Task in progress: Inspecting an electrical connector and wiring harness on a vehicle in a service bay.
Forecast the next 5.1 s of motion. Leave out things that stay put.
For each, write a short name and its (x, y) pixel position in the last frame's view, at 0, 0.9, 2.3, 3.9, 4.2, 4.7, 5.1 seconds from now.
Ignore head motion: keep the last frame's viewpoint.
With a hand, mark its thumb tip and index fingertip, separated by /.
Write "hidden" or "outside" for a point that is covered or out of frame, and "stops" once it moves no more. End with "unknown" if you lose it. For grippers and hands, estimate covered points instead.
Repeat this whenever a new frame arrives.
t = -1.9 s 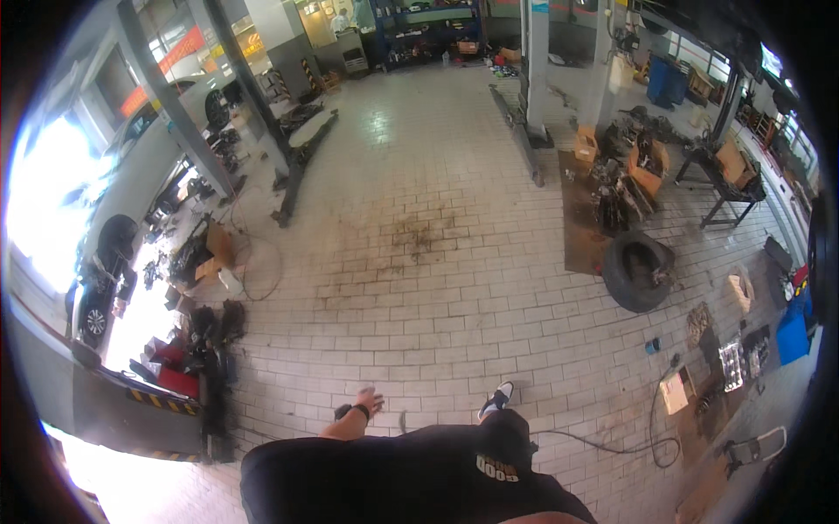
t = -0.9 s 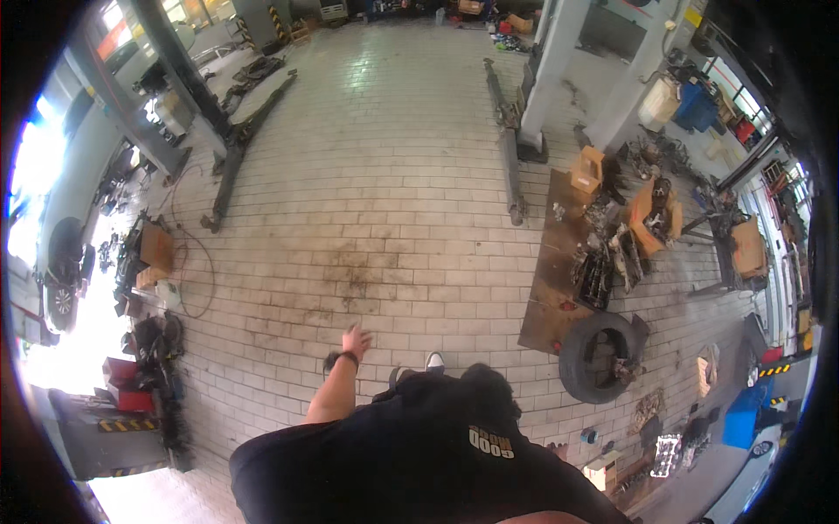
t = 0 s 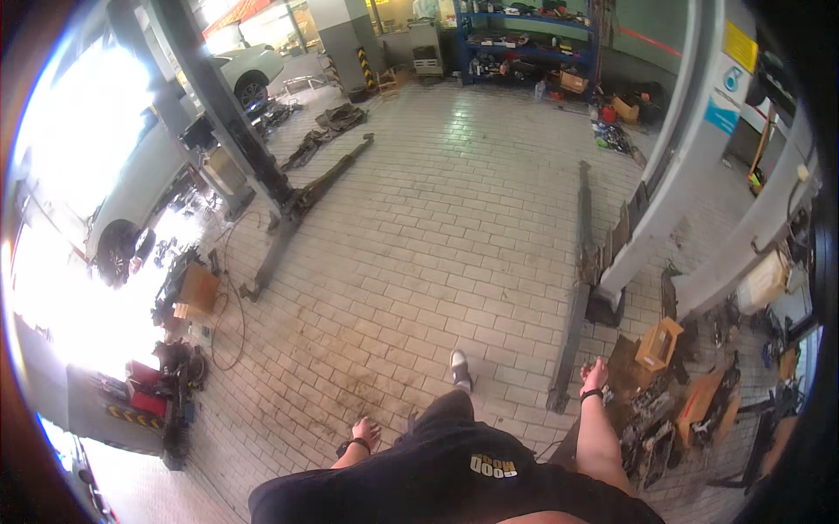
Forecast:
left hand: (365, 417)/(369, 420) (412, 229)/(411, 235) (450, 111)/(450, 116) (463, 56)/(462, 59) (466, 37)/(465, 40) (475, 22)/(475, 23) (475, 20)/(474, 22)
right hand: (600, 359)/(595, 362) (588, 303)/(585, 310) (558, 146)/(556, 151) (546, 76)/(545, 78) (542, 43)/(542, 45) (542, 33)/(544, 36) (530, 19)/(532, 21)

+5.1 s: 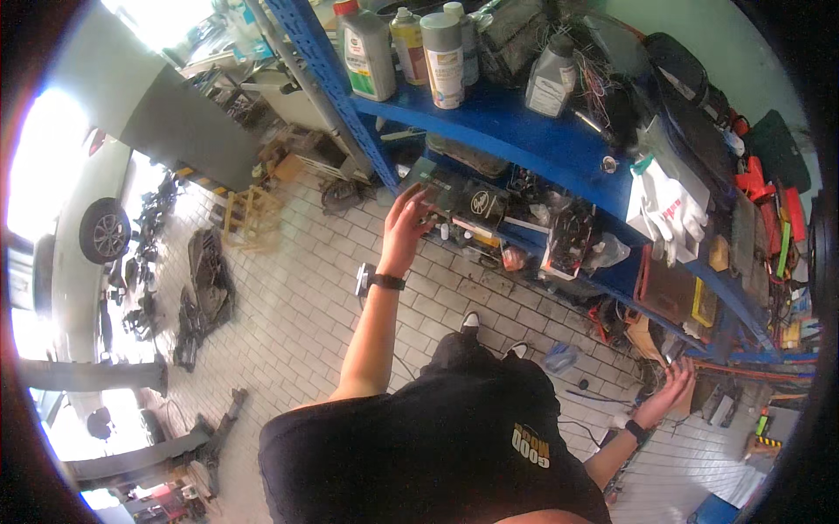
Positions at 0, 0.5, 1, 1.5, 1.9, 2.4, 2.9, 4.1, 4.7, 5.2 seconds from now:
left hand: (414, 202)/(420, 186) (473, 208)/(479, 191) (499, 176)/(495, 156) (454, 133)/(448, 115) (506, 181)/(510, 159) (498, 198)/(497, 180) (486, 197)/(485, 180) (487, 210)/(490, 200) (488, 230)/(489, 223) (470, 296)/(470, 291)
right hand: (688, 376)/(690, 360) (685, 342)/(688, 328) (670, 362)/(675, 352) (690, 355)/(698, 347) (698, 319)/(709, 312) (724, 270)/(731, 272) (716, 263)/(730, 264) (665, 353)/(670, 348) (648, 368)/(653, 364) (580, 445)/(581, 440)

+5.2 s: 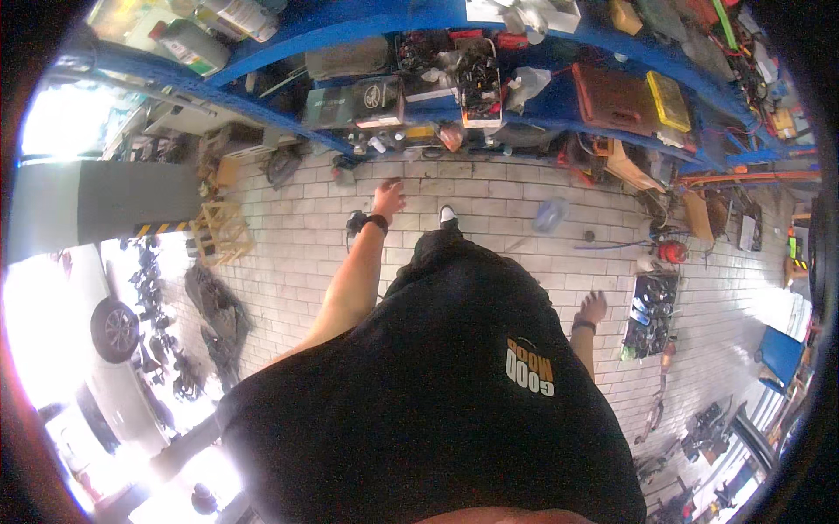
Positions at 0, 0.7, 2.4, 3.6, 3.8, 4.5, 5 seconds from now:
left hand: (403, 181)/(404, 177) (445, 133)/(446, 136) (496, 167)/(494, 167) (570, 424)/(566, 417) (563, 454)/(562, 447) (558, 485)/(556, 475) (527, 511)/(526, 506)
right hand: (601, 296)/(601, 290) (571, 354)/(569, 351) (441, 381)/(443, 378) (375, 420)/(377, 415) (396, 457)/(395, 452) (426, 509)/(427, 501) (414, 515)/(414, 507)

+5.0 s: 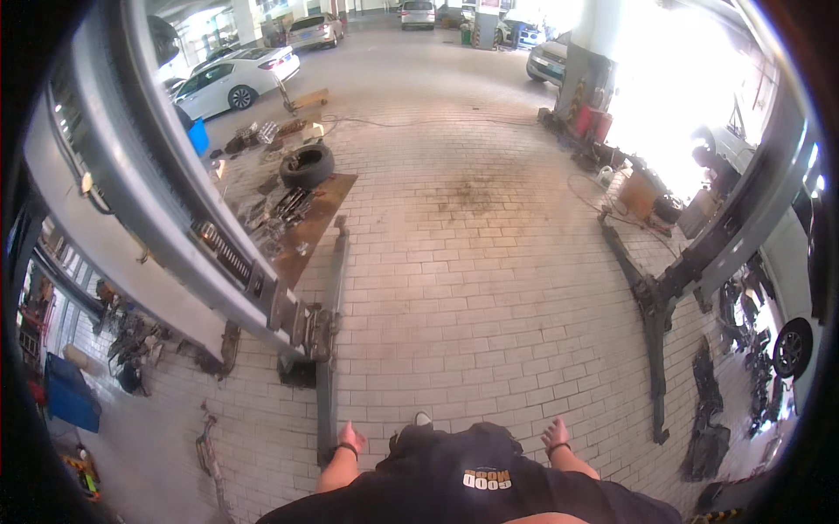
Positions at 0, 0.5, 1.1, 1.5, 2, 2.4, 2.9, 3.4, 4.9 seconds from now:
left hand: (351, 421)/(356, 426) (352, 339)/(355, 343) (355, 305)/(357, 313) (366, 268)/(369, 276) (384, 196)/(386, 200) (361, 231)/(362, 239) (352, 198)/(352, 210) (373, 241)/(368, 247) (357, 189)/(359, 197)
right hand: (560, 418)/(556, 420) (552, 380)/(546, 386) (499, 220)/(495, 225) (535, 286)/(531, 293) (530, 230)/(528, 236) (504, 198)/(503, 207) (460, 152)/(459, 157) (418, 151)/(415, 156) (344, 150)/(345, 155)

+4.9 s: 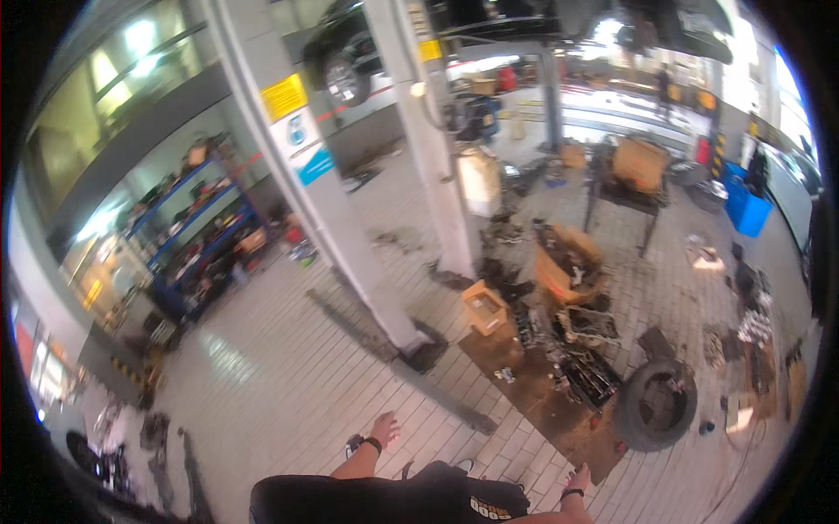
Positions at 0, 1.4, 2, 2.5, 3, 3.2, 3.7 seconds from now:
left hand: (390, 416)/(391, 417) outside (251, 483)/(257, 485) (269, 456)/(275, 458) (217, 364)/(222, 365) (225, 368)/(230, 370) (211, 366)/(215, 369)
right hand: (585, 464)/(582, 465) (429, 395)/(436, 397) (309, 380)/(313, 383) (329, 349)/(331, 355) (308, 328)/(311, 332) (304, 329)/(307, 334) (264, 287)/(267, 291)

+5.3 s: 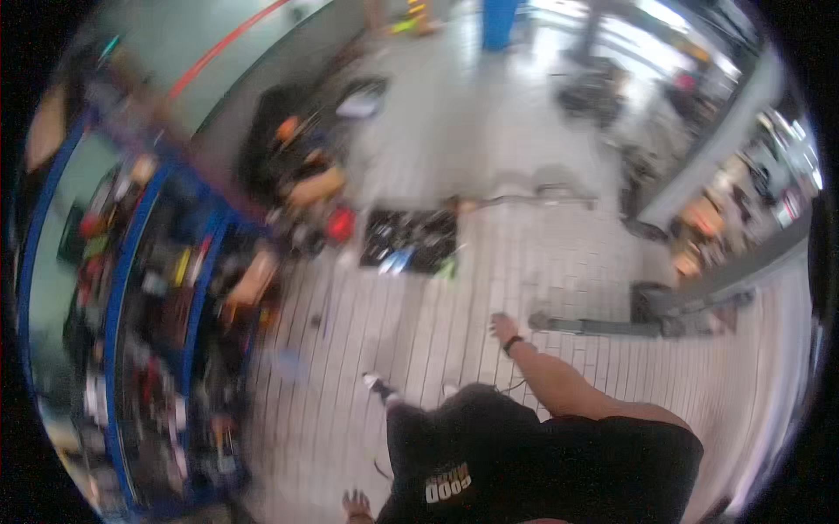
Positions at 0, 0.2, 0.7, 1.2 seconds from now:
left hand: (359, 485)/(355, 465) (305, 434)/(316, 420) (239, 289)/(241, 274) (196, 157)/(195, 159)
right hand: (504, 315)/(501, 315) (506, 312)/(505, 311) (581, 428)/(579, 427) (717, 380)/(721, 372)

